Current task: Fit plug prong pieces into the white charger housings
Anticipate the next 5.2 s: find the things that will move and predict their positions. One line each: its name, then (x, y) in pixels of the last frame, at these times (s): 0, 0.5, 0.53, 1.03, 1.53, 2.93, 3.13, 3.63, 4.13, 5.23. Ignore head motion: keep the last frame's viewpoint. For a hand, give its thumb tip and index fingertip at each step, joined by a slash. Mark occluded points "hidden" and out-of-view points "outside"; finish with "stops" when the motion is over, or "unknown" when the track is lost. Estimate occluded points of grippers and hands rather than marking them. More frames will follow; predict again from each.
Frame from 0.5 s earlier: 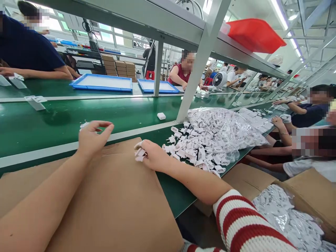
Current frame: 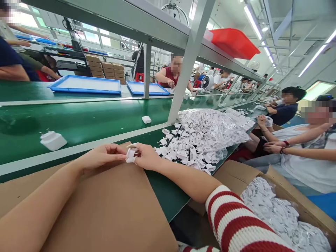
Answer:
white charger housing: (146, 120) (146, 120) (146, 120) (146, 120) (146, 120) (107, 127) (107, 134) (111, 175) (110, 181) (112, 184)
white plug prong piece: (131, 155) (129, 155) (129, 155) (129, 155) (129, 155) (124, 175) (124, 166) (123, 162) (120, 171) (121, 174)
left hand: (127, 156)/(129, 157) (128, 159)/(128, 162) (128, 159)/(128, 162) (128, 160)/(128, 162) (127, 156)/(128, 159) (114, 129)/(103, 125) (115, 136)/(106, 128) (125, 179)/(121, 165) (126, 179)/(122, 178) (126, 181)/(121, 181)
right hand: (131, 160)/(127, 149) (135, 159)/(127, 155) (134, 159)/(126, 155) (131, 161)/(127, 156) (132, 160)/(128, 157) (132, 174)/(127, 174) (132, 165)/(125, 165) (122, 163)/(124, 160) (129, 170)/(120, 172) (130, 171)/(127, 176)

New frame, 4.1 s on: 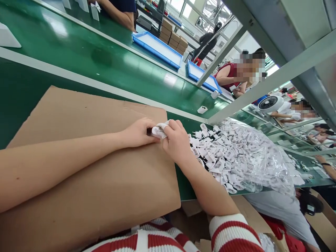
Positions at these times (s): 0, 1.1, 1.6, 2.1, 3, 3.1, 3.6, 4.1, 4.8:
right hand: (167, 135)/(159, 131) (167, 135)/(164, 137) (170, 134)/(164, 137) (172, 130)/(166, 134) (169, 132)/(165, 135) (170, 133)/(166, 136) (170, 132)/(166, 137) (169, 133)/(167, 138) (166, 134)/(160, 131)

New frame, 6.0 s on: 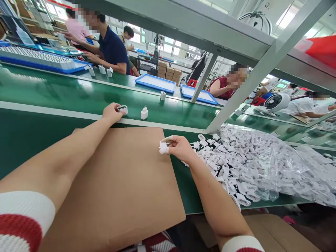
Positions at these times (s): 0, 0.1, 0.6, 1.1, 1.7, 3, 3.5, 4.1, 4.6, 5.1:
white charger housing: (123, 110) (126, 108) (149, 149) (145, 150) (148, 151) hidden hidden hidden hidden hidden
left hand: (129, 109)/(122, 107) (131, 110)/(123, 106) (154, 157)/(154, 151) (154, 156)/(150, 155) (154, 157)/(152, 155) unknown
right hand: (163, 152)/(161, 143) (163, 149)/(161, 141) (161, 146)/(157, 142) (161, 151)/(153, 150) (162, 151)/(153, 148) (157, 144)/(158, 142) (158, 148)/(158, 143) stops

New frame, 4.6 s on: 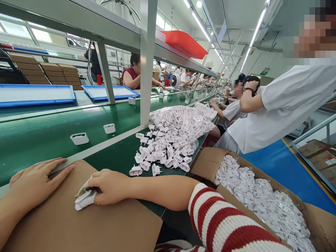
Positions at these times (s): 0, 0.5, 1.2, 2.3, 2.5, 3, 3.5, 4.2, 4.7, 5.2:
white charger housing: (80, 139) (80, 139) (33, 161) outside outside outside (54, 223) hidden hidden hidden
white plug prong piece: (85, 197) (84, 197) (71, 202) outside outside (47, 239) (58, 206) (6, 176) stops
white charger housing: (110, 128) (110, 128) (110, 128) (110, 128) (110, 128) (110, 128) (110, 128) (57, 166) outside (58, 217)
white plug prong piece: hidden hidden hidden hidden hidden hidden hidden hidden (119, 162) (110, 190)
left hand: (68, 166)/(65, 160) (68, 166)/(65, 160) (61, 156)/(43, 158) (90, 210)/(84, 210) (91, 210)/(84, 211) (92, 209)/(89, 204) (91, 194)/(86, 186) (22, 167)/outside (39, 188)/(23, 189) (83, 212)/(79, 203)
right hand: (90, 201)/(88, 195) (91, 200)/(87, 195) (88, 199)/(80, 201) (95, 196)/(84, 200) (98, 193)/(88, 198) (94, 194)/(88, 196) unknown

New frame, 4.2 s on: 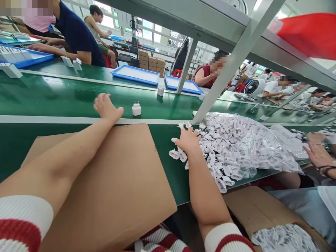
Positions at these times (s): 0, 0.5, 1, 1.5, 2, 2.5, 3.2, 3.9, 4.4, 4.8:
white charger housing: (134, 116) (120, 121) (142, 143) (147, 151) (144, 150) (144, 149) (141, 150) (138, 151) (137, 150) (129, 116)
white plug prong piece: hidden (165, 135) (146, 149) (132, 145) (131, 149) (132, 146) (121, 150) (116, 152) (131, 148) (127, 112)
left hand: (125, 109)/(111, 97) (128, 123)/(123, 120) (139, 150)/(138, 144) (141, 159)/(143, 152) (140, 160)/(142, 149) (140, 158)/(145, 143) (142, 158)/(139, 155) (140, 158)/(137, 157) (143, 155)/(140, 153) (136, 117)/(130, 116)
right hand: (175, 139)/(180, 133) (165, 133)/(162, 132) (152, 155)/(150, 144) (147, 153)/(145, 138) (142, 151)/(143, 139) (146, 146)/(145, 141) (147, 150)/(137, 146) (146, 151)/(136, 149) (147, 148)/(143, 150) (170, 130)/(173, 122)

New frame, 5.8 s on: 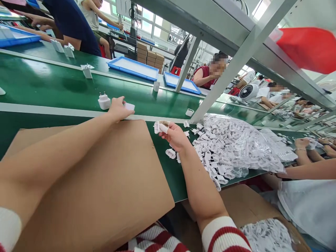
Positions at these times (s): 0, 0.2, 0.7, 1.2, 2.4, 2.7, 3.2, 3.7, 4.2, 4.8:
white charger housing: (129, 108) (134, 136) (133, 147) (132, 149) (141, 147) (140, 141) (124, 113) (108, 105) (93, 98) (93, 98)
white plug prong piece: (158, 127) (155, 132) (153, 140) (148, 145) (146, 143) (142, 137) (123, 109) (107, 100) (91, 91) (91, 91)
white charger housing: (190, 112) (190, 112) (190, 112) (190, 112) (190, 112) (190, 112) (190, 112) (190, 112) (139, 103) (144, 144)
white plug prong piece: hidden hidden hidden hidden hidden hidden hidden hidden (168, 121) (150, 139)
left hand: (137, 113)/(133, 106) (140, 139)/(140, 132) (141, 154)/(142, 145) (140, 154)/(140, 149) (144, 154)/(142, 150) (145, 148)/(140, 146) (134, 119)/(125, 115) (138, 100)/(127, 82) (146, 107)/(141, 102) (142, 150)/(142, 141)
right hand: (158, 127)/(158, 123) (154, 135)/(152, 128) (145, 142)/(144, 132) (145, 147)/(137, 144) (149, 147)/(140, 142) (148, 142)/(140, 136) (171, 132)/(173, 126) (175, 133)/(174, 129) (166, 120)/(166, 120) (147, 143)/(147, 133)

